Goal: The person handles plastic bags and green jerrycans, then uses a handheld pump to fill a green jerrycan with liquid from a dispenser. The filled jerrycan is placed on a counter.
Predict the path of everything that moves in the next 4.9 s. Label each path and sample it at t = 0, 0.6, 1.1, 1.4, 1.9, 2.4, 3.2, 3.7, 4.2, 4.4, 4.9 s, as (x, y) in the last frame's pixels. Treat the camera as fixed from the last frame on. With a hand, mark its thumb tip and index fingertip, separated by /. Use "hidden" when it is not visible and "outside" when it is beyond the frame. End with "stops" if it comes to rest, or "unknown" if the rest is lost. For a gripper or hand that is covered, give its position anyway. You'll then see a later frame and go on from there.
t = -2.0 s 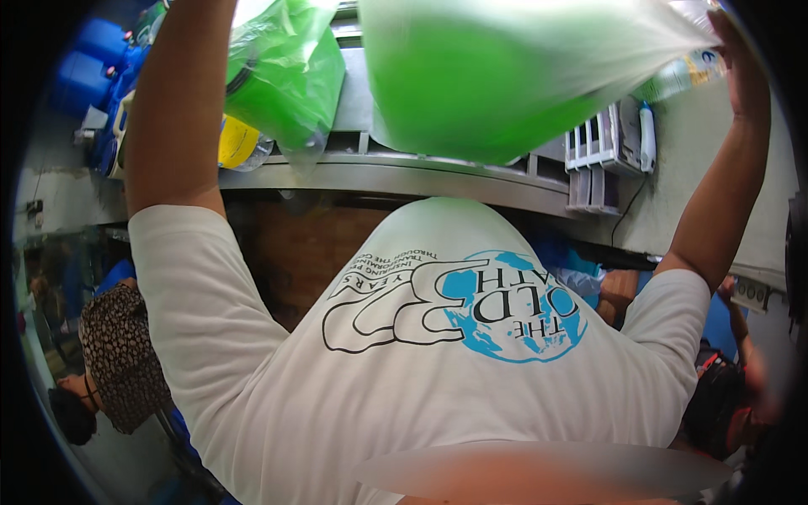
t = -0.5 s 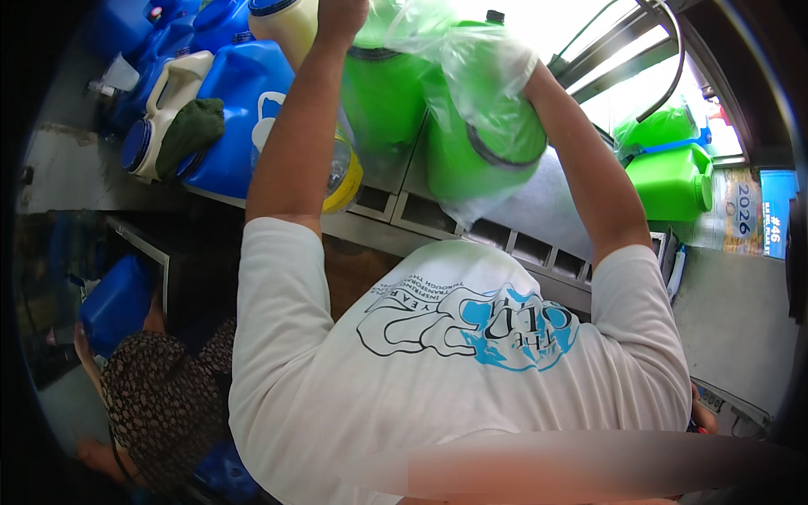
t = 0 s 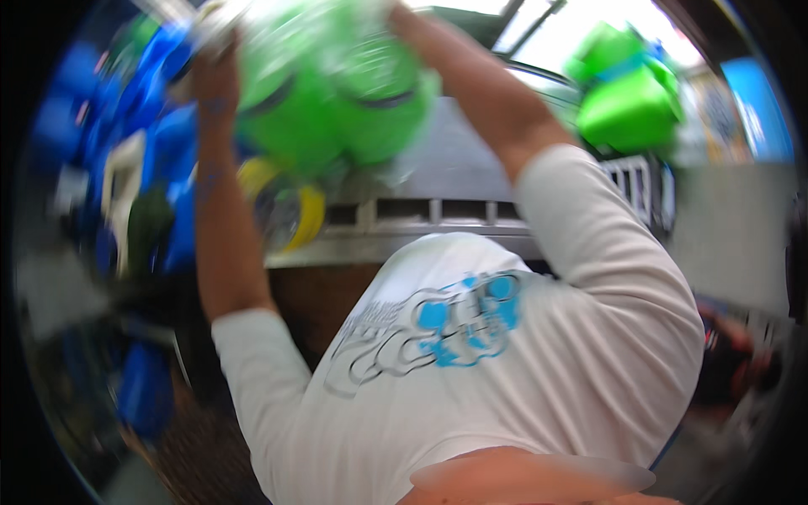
green jerrycan: (629, 111) (629, 111) (632, 110) (621, 110) (600, 112) (573, 140) (579, 194) (582, 199) (603, 202) (611, 186) (617, 180)
left hand: (240, 47)/(232, 21) (414, 109)/(403, 67) (477, 220)/(476, 200) (480, 221)/(475, 201) (587, 178)/(595, 128) (591, 210)/(604, 144) (590, 224)/(594, 160) (595, 228)/(602, 166) (610, 230)/(621, 177) (613, 232)/(622, 176) (612, 239)/(621, 180)
right hand: (341, 25)/(342, 22) (509, 113)/(510, 99) (666, 87)/(681, 88) (650, 78)/(658, 82) (630, 84)/(623, 83) (608, 106)/(595, 95) (601, 203)/(617, 161) (607, 215)/(619, 169) (623, 200)/(643, 172) (620, 210)/(630, 172) (623, 225)/(624, 187)

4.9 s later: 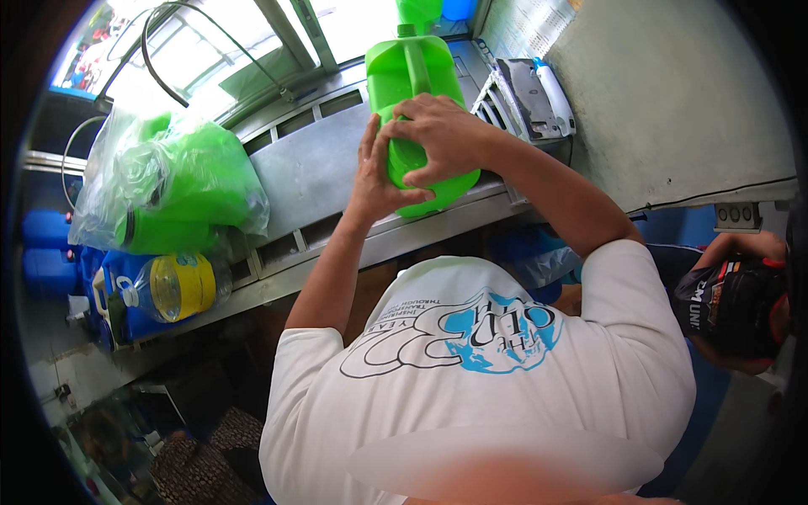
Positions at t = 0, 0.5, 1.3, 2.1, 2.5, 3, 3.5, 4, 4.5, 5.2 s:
green jerrycan: (420, 120) (410, 93) (432, 63) (433, 57) (427, 58) (413, 63) (409, 73) (423, 97) (426, 137) (411, 167)
left hand: (429, 196)/(393, 122) outside/(286, 5) outside outside outside/(281, 1) outside (381, 91)/(377, 47) (412, 146)/(382, 66) (414, 184)/(373, 103) (372, 95)/(340, 59)
right hand: (412, 175)/(387, 129) (396, 174)/(406, 121) (422, 127)/(426, 97) (441, 119)/(443, 87) (439, 121)/(443, 87) (414, 126)/(421, 84) (457, 117)/(472, 91) (535, 180)/(534, 178) (525, 158)/(526, 153) (539, 162)/(544, 162)

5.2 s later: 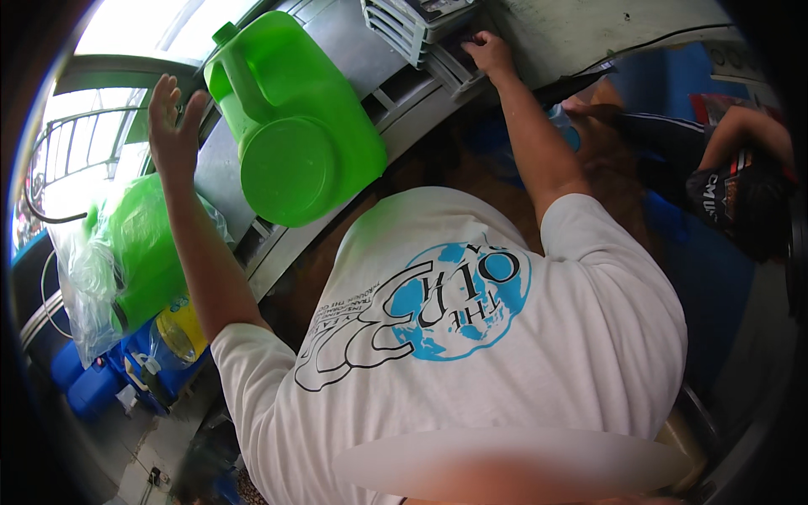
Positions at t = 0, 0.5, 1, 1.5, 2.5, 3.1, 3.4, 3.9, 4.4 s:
green jerrycan: (293, 124) (295, 119) (294, 115) (297, 113) stops
purple plastic cap seal: hidden (458, 30) (356, 0) (274, 3) (258, 2) (236, 12) (233, 23) stops
left hand: (206, 91)/(169, 78) (229, 28)/(236, 28) (224, 24)/(233, 28) (233, 23)/(242, 25) (237, 20)/(243, 28) (193, 22)/(234, 25) (192, 25)/(230, 26) (225, 28)/(229, 21) (229, 25)/(225, 17)
right hand: (461, 42)/(469, 40) (451, 24)/(453, 24) (340, 8)/(349, 9) outside outside (237, 9)/(241, 1) (227, 21)/(231, 15) outside outside

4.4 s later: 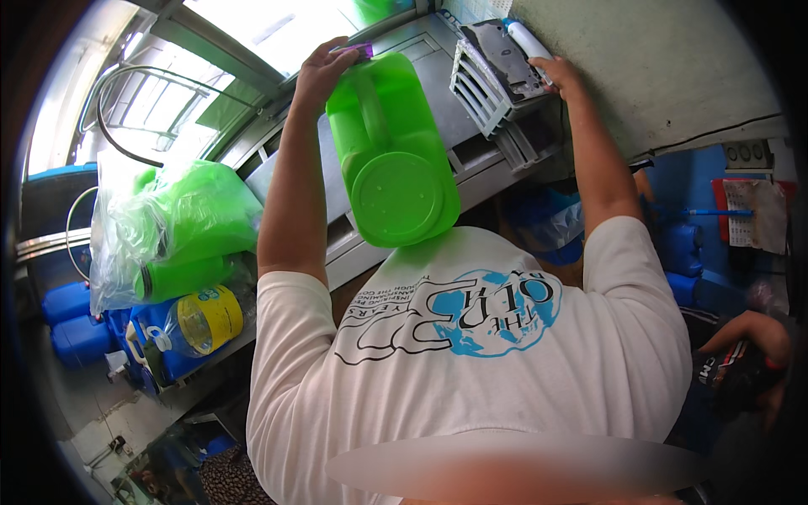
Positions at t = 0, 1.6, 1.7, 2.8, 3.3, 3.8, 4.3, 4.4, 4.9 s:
white and blue heat gun: (532, 48) (446, 55) (446, 55) (444, 51) (433, 48) (431, 48) (434, 47) (428, 46) (423, 36)
left hand: (356, 51)/(349, 41) (360, 57)/(356, 49) (360, 56)/(356, 48) (353, 55)/(355, 47) (346, 56)/(341, 41) (347, 52)/(353, 42) (342, 30)/(362, 41) stops
right hand: (530, 59)/(540, 61) (495, 68)/(477, 45) (495, 68)/(477, 44) (490, 67)/(476, 38) (481, 64)/(466, 33) (481, 64)/(464, 33) (481, 63)/(463, 31) (475, 61)/(457, 29) (467, 44)/(453, 16)

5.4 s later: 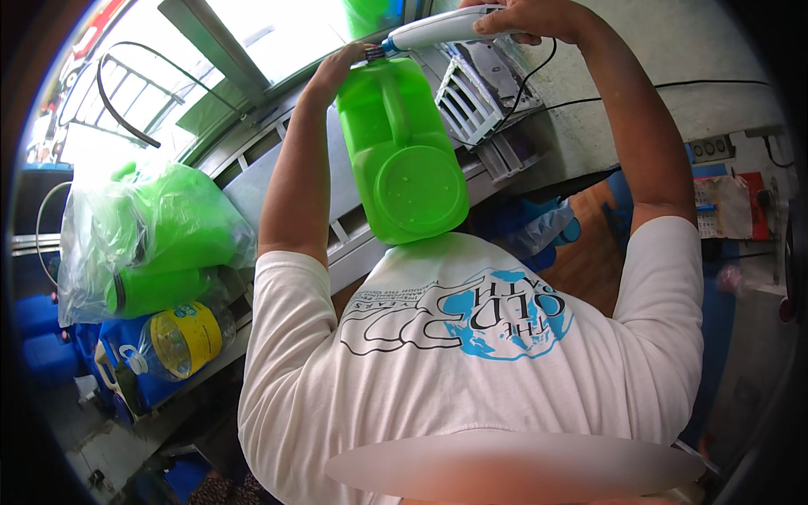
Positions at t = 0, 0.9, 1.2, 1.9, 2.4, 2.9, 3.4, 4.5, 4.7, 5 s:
green jerrycan: (401, 149) (400, 150) (400, 149) (384, 129) (355, 116) stops
purple plastic cap seal: (374, 52) (371, 52) (375, 53) (386, 38) (432, 64) (441, 67) hidden hidden hidden hidden
white and blue heat gun: (444, 28) (516, 75) (515, 73) hidden hidden hidden (519, 86) stops
left hand: (358, 40)/(372, 49) (370, 46)/(367, 47) (366, 46)/(363, 47) (394, 99)/(372, 75) (361, 89)/(381, 61) (374, 83)/(384, 59) (372, 78)/(386, 57) (379, 75)/(390, 60) (382, 73)/(391, 60) (394, 77)/(387, 62)
right hand: (484, 30)/(474, 14) (543, 86)/(532, 74) (535, 89)/(530, 83) (379, 41)/(383, 38) (433, 71)/(443, 65) (434, 81)/(441, 53) (443, 63)/(446, 57) (454, 68)/(451, 63) (462, 85)/(462, 78) (459, 82)/(456, 77)

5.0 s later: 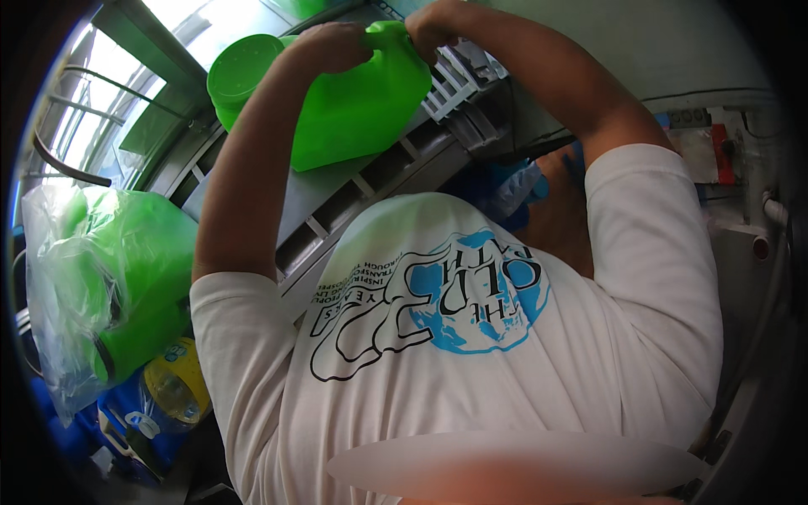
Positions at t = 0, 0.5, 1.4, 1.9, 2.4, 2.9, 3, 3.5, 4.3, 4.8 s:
green jerrycan: (331, 98) (361, 123) (412, 104) (413, 113) (388, 103) (391, 100) (392, 101) (392, 96) (377, 104) (377, 104)
purple plastic cap seal: hidden hidden hidden hidden hidden hidden hidden hidden (453, 130) (420, 165)
left hand: (368, 56)/(357, 40) (391, 53)/(362, 48) (387, 88)/(325, 42) (420, 142)/(360, 73) (385, 115)/(334, 53) (403, 123)/(333, 62) (405, 123)/(328, 68) (407, 116)/(346, 68) (393, 121)/(347, 108) (413, 167)/(412, 171)
right hand: (436, 57)/(430, 51) (428, 25)/(430, 19) (498, 157)/(494, 156) (471, 131)/(465, 122) (457, 112)/(455, 106) (462, 112)/(459, 106) (465, 112)/(461, 105) (477, 110)/(472, 106) (455, 128)/(450, 124) (431, 159)/(427, 160)

